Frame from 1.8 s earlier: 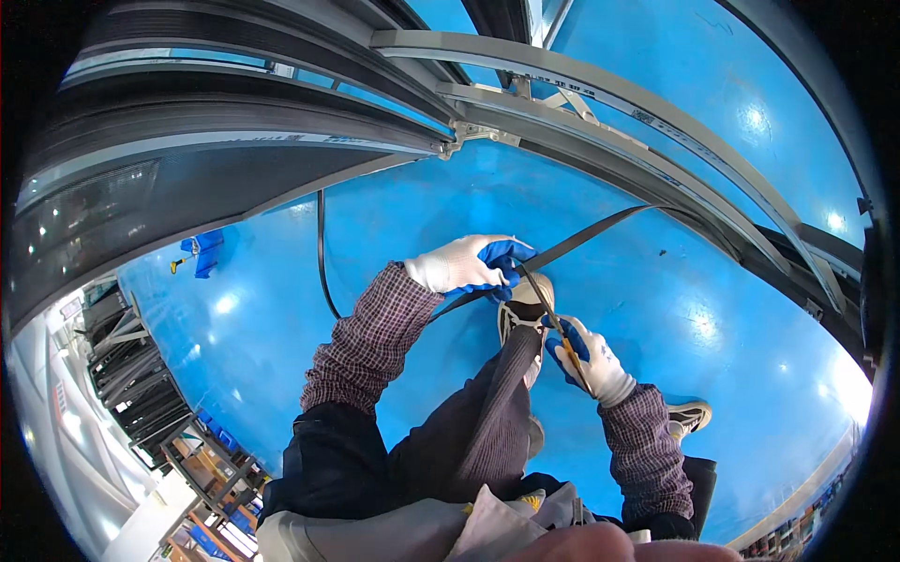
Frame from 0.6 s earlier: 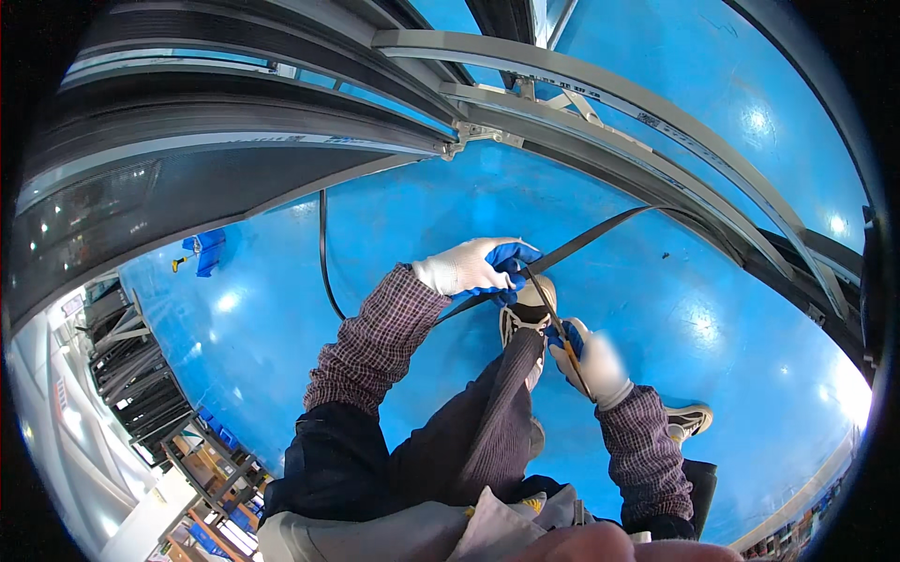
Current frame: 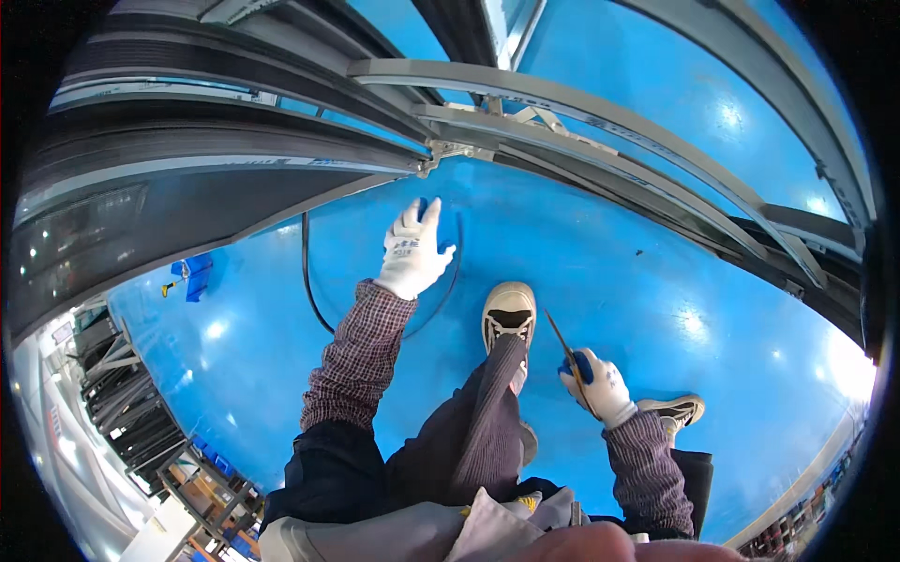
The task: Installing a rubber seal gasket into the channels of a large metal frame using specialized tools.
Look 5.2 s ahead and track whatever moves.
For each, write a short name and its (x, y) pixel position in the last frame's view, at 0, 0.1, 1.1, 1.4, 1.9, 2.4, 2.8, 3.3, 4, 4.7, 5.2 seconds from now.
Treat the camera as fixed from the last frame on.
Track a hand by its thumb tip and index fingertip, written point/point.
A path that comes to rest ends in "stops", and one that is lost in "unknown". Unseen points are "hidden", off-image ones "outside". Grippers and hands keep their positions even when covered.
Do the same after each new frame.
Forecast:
scissors with brass-colored handles: (571, 360) (602, 382) (621, 319) (621, 319) hidden hidden hidden hidden hidden hidden hidden
shorter black rubber gasket strip: hidden hidden (505, 241) (420, 237) hidden hidden hidden hidden hidden hidden hidden
left hand: (476, 259)/(473, 212) (477, 235)/(462, 189) (396, 210)/(398, 194) (215, 297)/(227, 272) unknown
right hand: (566, 379)/(576, 359) (588, 403)/(598, 385) (679, 358)/(674, 358) (709, 401)/(713, 380) unknown

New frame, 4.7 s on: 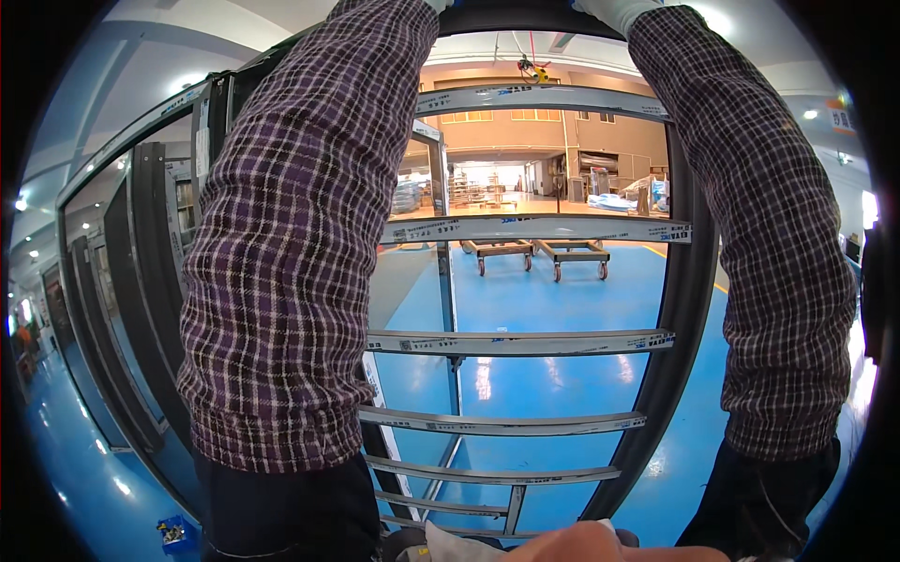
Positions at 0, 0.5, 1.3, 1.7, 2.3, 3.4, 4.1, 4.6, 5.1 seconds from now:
shorter black rubber gasket strip: hidden hidden hidden (518, 1) outside hidden hidden hidden outside
left hand: (476, 4)/outside (454, 4)/outside outside outside (411, 17)/(396, 8) (411, 17)/(398, 13) (383, 9)/(390, 4) (431, 15)/(437, 14) (431, 4)/outside
right hand: (596, 36)/(610, 22) (574, 36)/(587, 18) (579, 32)/(593, 9) (600, 31)/(616, 6) (632, 38)/(650, 10) (666, 49)/(686, 17) (687, 22)/(649, 40) (658, 22)/(625, 35) (623, 22)/(632, 27)

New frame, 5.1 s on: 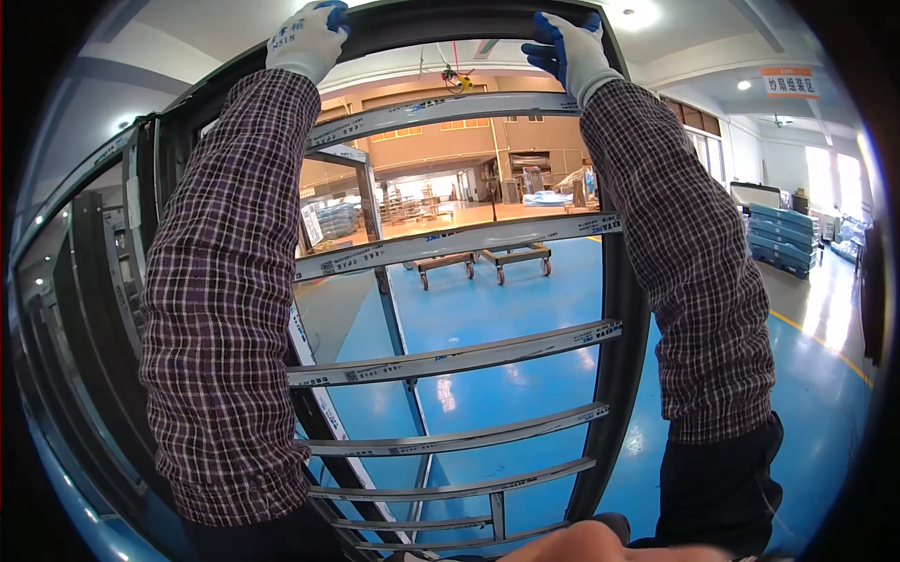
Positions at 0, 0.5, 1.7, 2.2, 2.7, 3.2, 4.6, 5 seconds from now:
shorter black rubber gasket strip: (443, 4) hidden (311, 27) (258, 51) (261, 49) (265, 46) (276, 48) hidden
left hand: (344, 24)/(336, 13) (350, 49)/(366, 56) (259, 43)/(267, 43) (160, 104)/(196, 84) (176, 84)/(205, 72) (171, 87)/(184, 82) (227, 72)/(216, 62) (256, 54)/(247, 48)
right hand: (540, 19)/(550, 23) (502, 16)/(509, 13) (317, 41)/(312, 25) (300, 50)/(304, 31) (308, 38)/(320, 19) (318, 31)/(338, 12) (331, 30)/(353, 10) (338, 20)/outside

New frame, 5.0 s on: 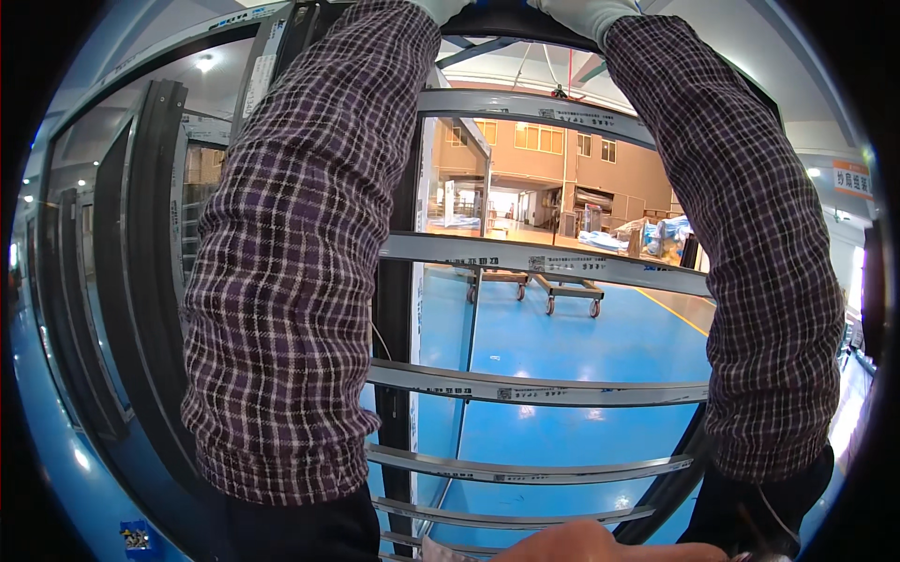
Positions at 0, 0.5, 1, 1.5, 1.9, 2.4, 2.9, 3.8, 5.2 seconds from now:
right hand: (549, 6)/outside (572, 15)/(587, 1) (577, 23)/(590, 4) (590, 23)/(600, 2) (701, 85)/(697, 59) (597, 560)/(593, 555) outside outside outside

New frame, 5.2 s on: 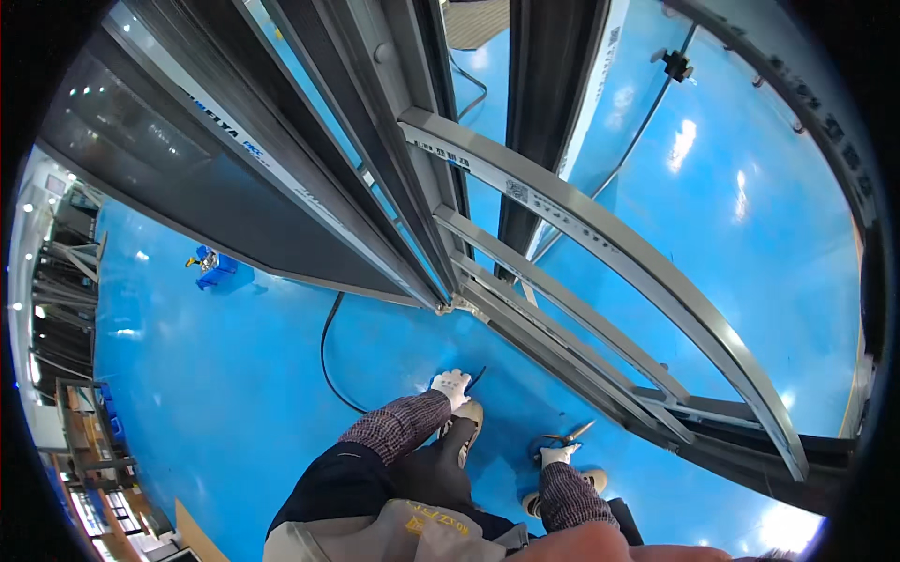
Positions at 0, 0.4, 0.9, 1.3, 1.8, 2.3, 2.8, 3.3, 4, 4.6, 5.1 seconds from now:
scissors with brass-colored handles: (564, 438) (559, 446) (562, 469) (615, 486) (619, 496) (628, 492) (610, 489) (593, 511) (601, 478) (612, 488) (642, 487)
long black rubber gasket strip: (325, 368) (325, 368) (325, 368) (325, 368) (279, 427) (312, 391) (227, 482) (269, 469) outside (575, 511) (592, 530)
left hand: (468, 392)/(465, 372) (440, 419)/(435, 412) (353, 443)/(344, 438) (371, 436)/(362, 432) (366, 405)/(355, 408) (364, 375)/(353, 378) (353, 532)/(365, 528) (414, 369)/(415, 383) (585, 474)/(592, 452) (589, 388)/(596, 344) (619, 443)/(639, 396)
right hand: (543, 445)/(579, 442) (550, 450)/(554, 446) (559, 461)/(564, 451) (604, 489)/(607, 477) (606, 504)/(612, 487) (617, 498)/(620, 485) (598, 496)/(606, 481) (559, 519)/(580, 496) (582, 490)/(604, 470) (584, 508)/(618, 480) (613, 506)/(647, 474)

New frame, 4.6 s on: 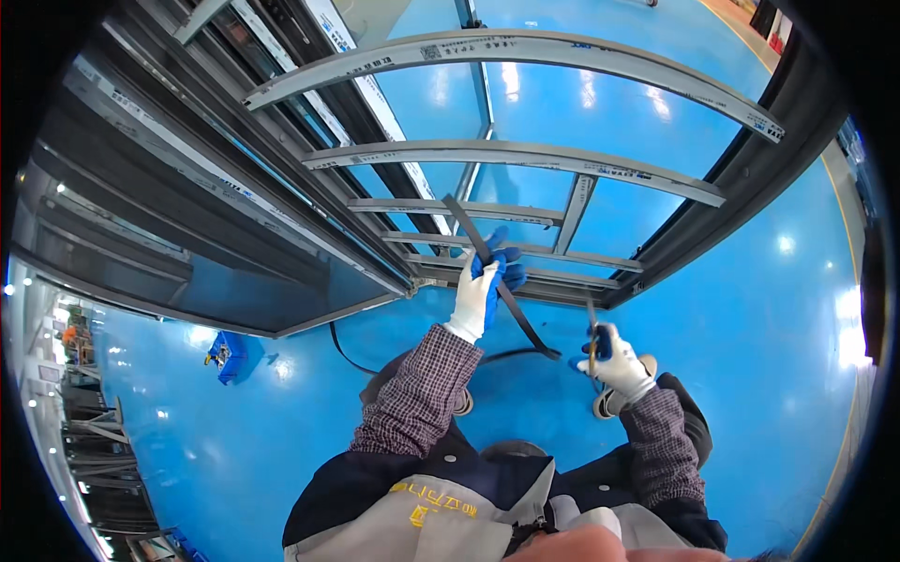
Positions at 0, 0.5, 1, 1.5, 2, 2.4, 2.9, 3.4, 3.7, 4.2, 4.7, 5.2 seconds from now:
scissors with brass-colored handles: (592, 337) (603, 313) (617, 323) (613, 332) (615, 326) (611, 327) (616, 328) (619, 316) (635, 323) (666, 328) (697, 315) (726, 369)
long black rubber gasket strip: (532, 337) (549, 338) (544, 301) (555, 286) (561, 287) (555, 288) (536, 289) (581, 297) (600, 314) (601, 320) (632, 344) (665, 388)
left hand: (493, 255)/(486, 229) (540, 279)/(536, 242) (534, 300)/(551, 275) (526, 299)/(549, 282) (526, 299)/(549, 282) (523, 300)/(544, 285) (527, 294)/(541, 277) (562, 272)/(575, 265) (527, 261)/(544, 253) (549, 310)/(566, 306) (560, 336)/(579, 334) (616, 363)/(625, 357)
right hand: (578, 365)/(595, 329) (587, 339)/(604, 304) (598, 353)/(620, 306) (599, 365)/(617, 325) (598, 360)/(620, 317) (596, 357)/(617, 318) (593, 362)/(609, 322) (596, 329)/(615, 298) (610, 333)/(618, 306) (639, 336)/(648, 305) (682, 317)/(682, 294) (719, 367)/(718, 347)

